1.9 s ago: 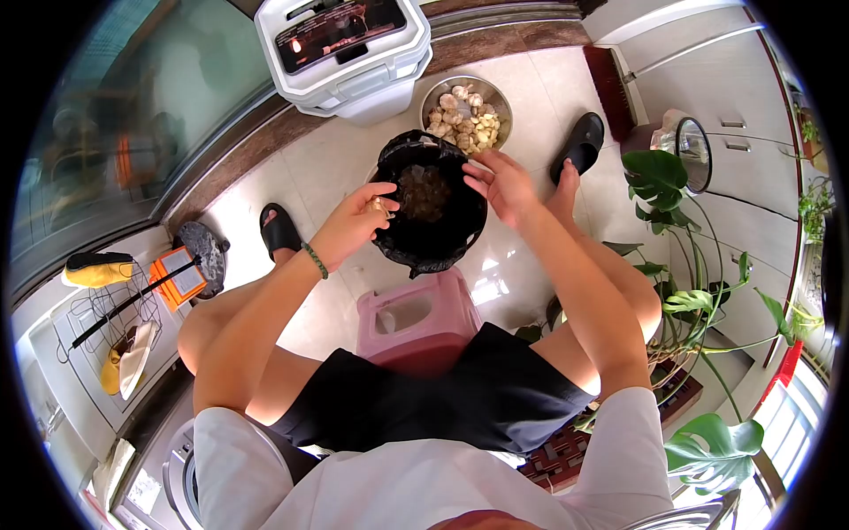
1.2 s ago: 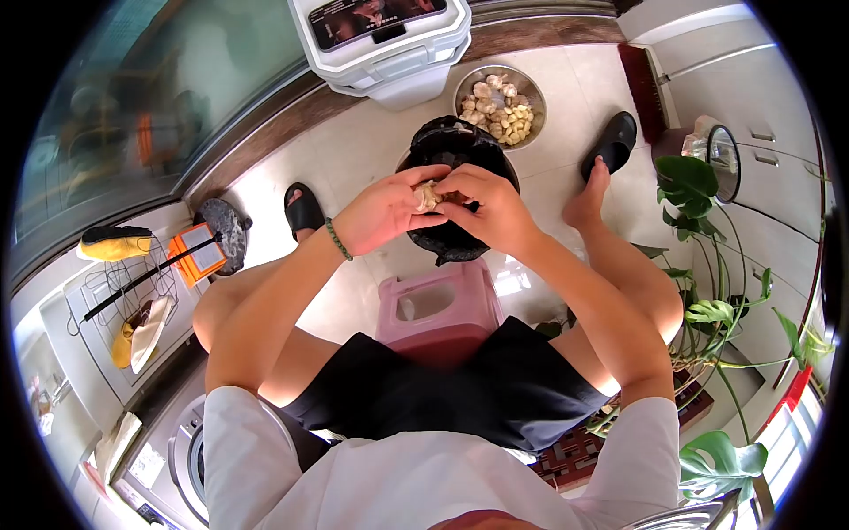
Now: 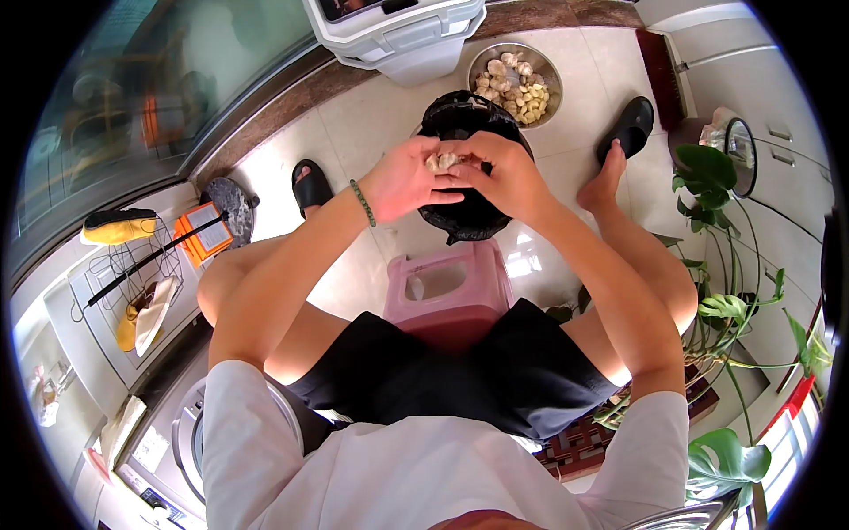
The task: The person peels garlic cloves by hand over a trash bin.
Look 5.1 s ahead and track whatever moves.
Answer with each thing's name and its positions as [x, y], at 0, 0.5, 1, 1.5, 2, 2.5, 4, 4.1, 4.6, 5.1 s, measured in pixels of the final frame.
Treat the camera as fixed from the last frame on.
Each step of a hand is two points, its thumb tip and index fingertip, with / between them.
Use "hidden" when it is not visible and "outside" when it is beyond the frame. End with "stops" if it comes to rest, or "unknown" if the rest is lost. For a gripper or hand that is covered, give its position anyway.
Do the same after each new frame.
partial garlic bulb: [443, 162] [455, 139] [442, 139] [449, 152] [448, 157] [433, 162] hidden hidden hidden hidden
pale garlic clove: hidden hidden hidden hidden hidden [463, 143] hidden hidden hidden [445, 145]
left hand: [442, 145]/[470, 150] [451, 145]/[462, 138] [435, 134]/[452, 140] [448, 149]/[456, 150] [451, 156]/[458, 158] [441, 147]/[449, 151] [447, 143]/[440, 167] [446, 141]/[437, 165] [448, 149]/[449, 179] [437, 132]/[450, 160]
right hand: [459, 176]/[455, 161] [470, 151]/[469, 150] [474, 171]/[463, 164] [466, 164]/[465, 144] [457, 167]/[460, 154] [462, 156]/[458, 135] [459, 161]/[465, 153] [457, 157]/[462, 149] [458, 169]/[467, 171] [476, 158]/[470, 150]

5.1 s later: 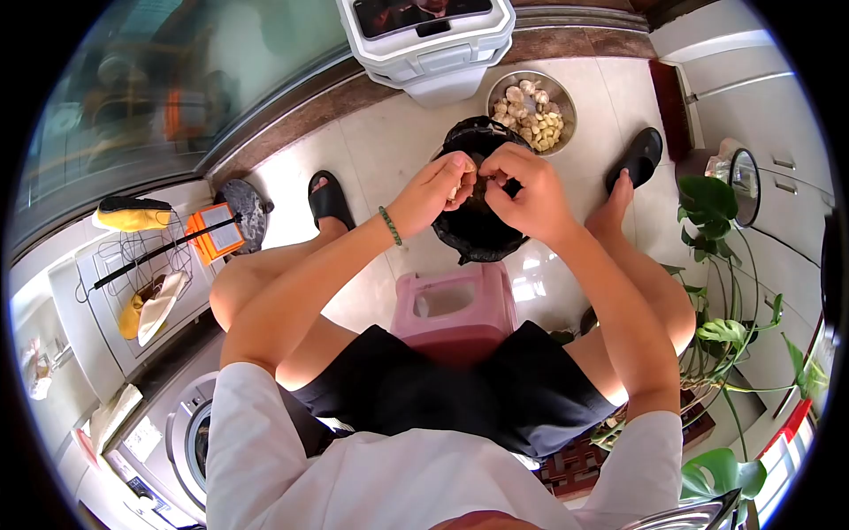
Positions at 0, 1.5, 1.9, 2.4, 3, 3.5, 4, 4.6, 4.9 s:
pale garlic clove: [468, 168] [473, 180] [465, 161] [464, 162] [466, 154] [468, 174] [467, 192] [457, 164] [466, 170]
left hand: [462, 155]/[471, 183] [471, 181]/[479, 197] [465, 163]/[480, 172] [465, 168]/[470, 179] [469, 154]/[479, 166] [467, 178]/[469, 193] [468, 200]/[478, 210] [459, 168]/[472, 175] [467, 169]/[479, 184]
right hand: [496, 183]/[492, 175] [507, 170]/[510, 168] [487, 181]/[492, 169] [479, 176]/[480, 169] [480, 161]/[487, 163] [484, 180]/[490, 180] [500, 177]/[507, 174] [503, 186]/[498, 180] [478, 180]/[479, 165]

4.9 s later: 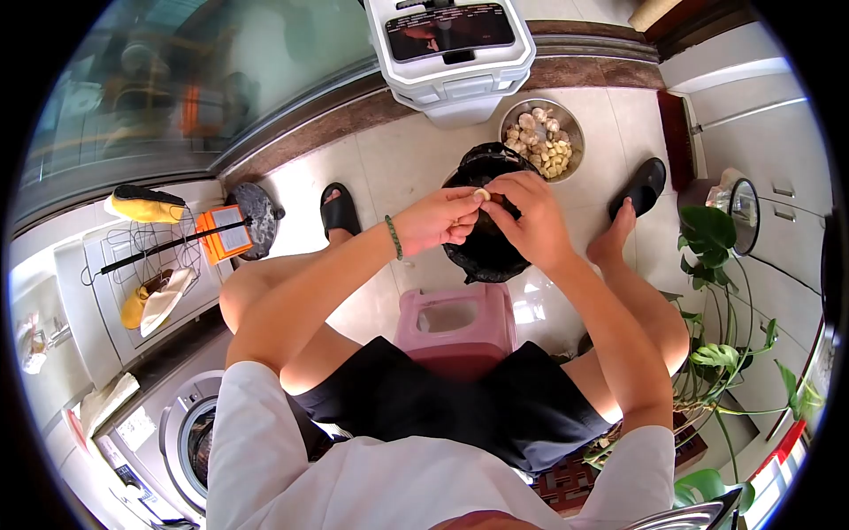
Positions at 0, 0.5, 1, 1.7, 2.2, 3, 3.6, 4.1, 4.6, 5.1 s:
left hand: [483, 194]/[493, 209] [482, 185]/[480, 207] [477, 183]/[482, 200] [484, 205]/[483, 216] [475, 209]/[477, 222] [474, 200]/[481, 220] [495, 200]/[484, 224] [485, 200]/[483, 220] [488, 216]/[474, 210] [496, 214]/[480, 207]
right hand: [493, 205]/[494, 191] [495, 196]/[495, 179] [494, 198]/[496, 191] [504, 199]/[512, 196] [509, 197]/[515, 195] [498, 200]/[506, 207] [496, 196]/[505, 211] [512, 184]/[511, 205] [504, 195]/[502, 198] [495, 192]/[503, 210]

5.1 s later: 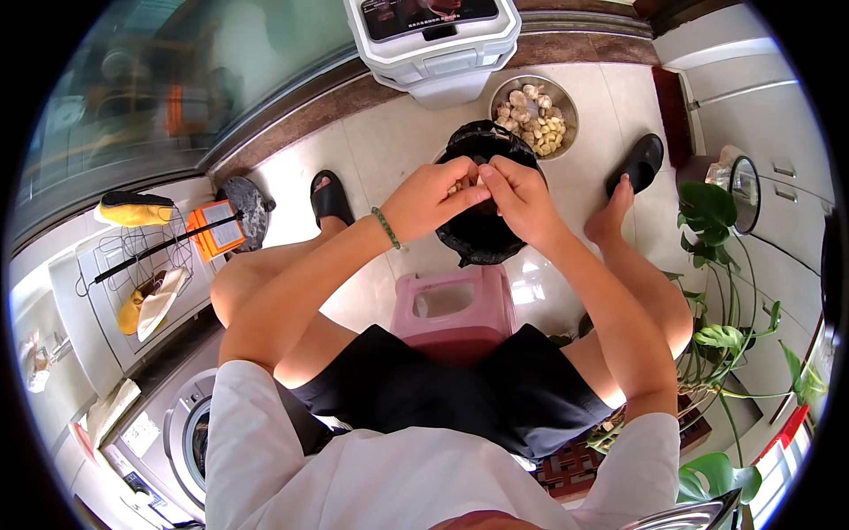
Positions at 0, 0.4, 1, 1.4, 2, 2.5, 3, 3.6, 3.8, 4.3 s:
partial garlic bulb: [458, 187] hidden hidden hidden hidden hidden hidden [428, 213] [428, 215] hidden
left hand: [485, 193]/[469, 187] [479, 190]/[473, 193] [475, 191]/[471, 196] [466, 172]/[481, 197] [466, 171]/[477, 197] [462, 178]/[486, 173] [461, 176]/[476, 182] [447, 161]/[448, 198] [452, 167]/[447, 202] [458, 173]/[444, 205]
right hand: [484, 170]/[493, 189] [484, 168]/[493, 187] [493, 161]/[492, 191] [480, 179]/[470, 167] [479, 175]/[466, 168] [484, 157]/[460, 165] [475, 170]/[461, 168] [474, 181]/[460, 166] [473, 188]/[466, 171] [470, 193]/[465, 168]

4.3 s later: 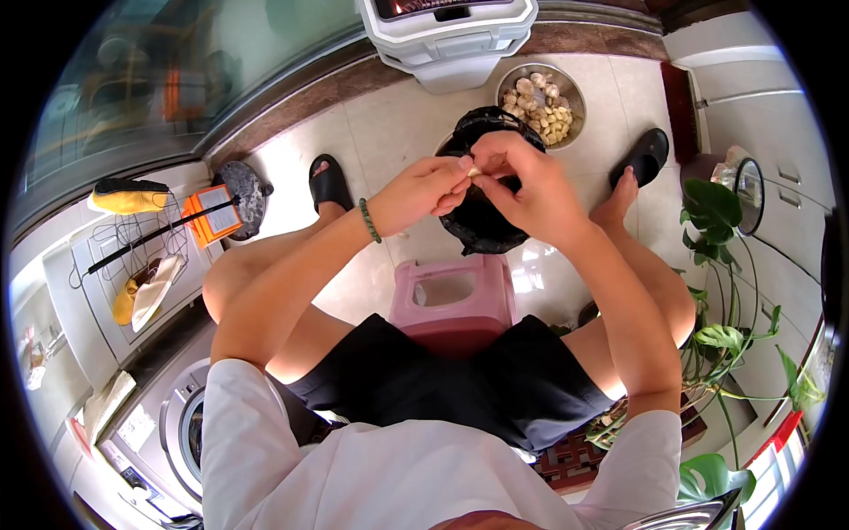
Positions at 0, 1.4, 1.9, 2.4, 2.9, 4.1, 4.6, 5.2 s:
partial garlic bulb: hidden hidden hidden [428, 165] hidden hidden [481, 171] [471, 172]
pale garlic clove: [474, 171] [472, 166] [473, 171] [480, 159] [491, 154] hidden hidden hidden
left hand: [469, 158]/[454, 192] [466, 176]/[459, 193] [470, 184]/[459, 179] [468, 175]/[467, 154] [468, 173]/[459, 171] [473, 185]/[481, 179] [481, 171]/[497, 166] [481, 186]/[488, 175]
right hand: [482, 180]/[479, 153] [490, 165]/[488, 138] [486, 169]/[475, 163] [493, 158]/[481, 151] [502, 149]/[496, 143] [587, 130]/[579, 132] [504, 173]/[497, 159] [506, 177]/[499, 173]

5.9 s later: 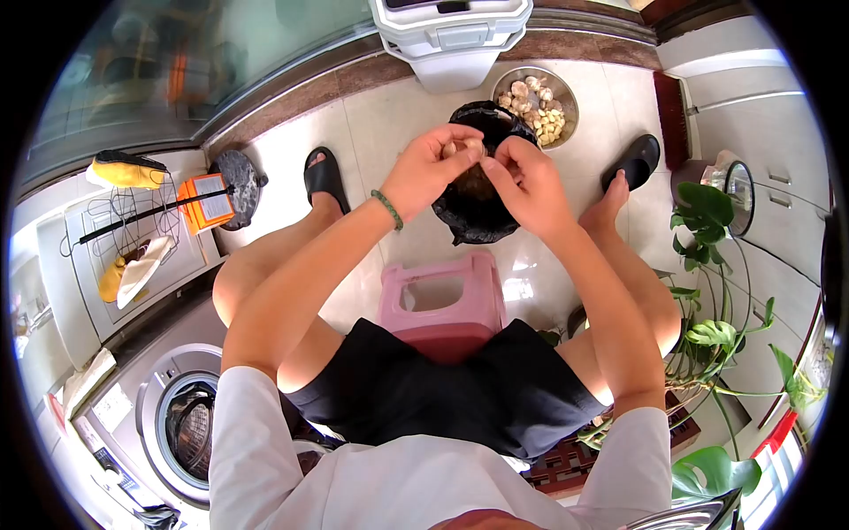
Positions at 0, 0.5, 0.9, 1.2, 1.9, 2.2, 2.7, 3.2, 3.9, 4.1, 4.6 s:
partial garlic bulb: [451, 150] [471, 142] hidden hidden hidden hidden hidden hidden hidden hidden hidden
garlic clove with papery skin: [475, 147] [490, 138] [478, 153] [470, 163] [474, 151] [480, 141] [482, 143] [485, 144] [480, 146] [479, 146] [471, 154]
left hand: [478, 151]/[482, 142] [498, 149]/[502, 151] [483, 152]/[477, 167] [473, 164]/[467, 179] [475, 150]/[470, 160] [479, 135]/[482, 156] [493, 141]/[487, 166] [480, 145]/[473, 154] [478, 154]/[470, 160] [477, 154]/[467, 160] [474, 156]/[452, 166]
right hand: [485, 165]/[505, 171] [493, 131]/[510, 152] [479, 149]/[491, 160] [476, 169]/[481, 180] [495, 167]/[494, 169] [500, 157]/[498, 153] [496, 140]/[503, 155] [493, 137]/[498, 135] [487, 150]/[482, 130] [483, 150]/[478, 131] [489, 166]/[470, 141]

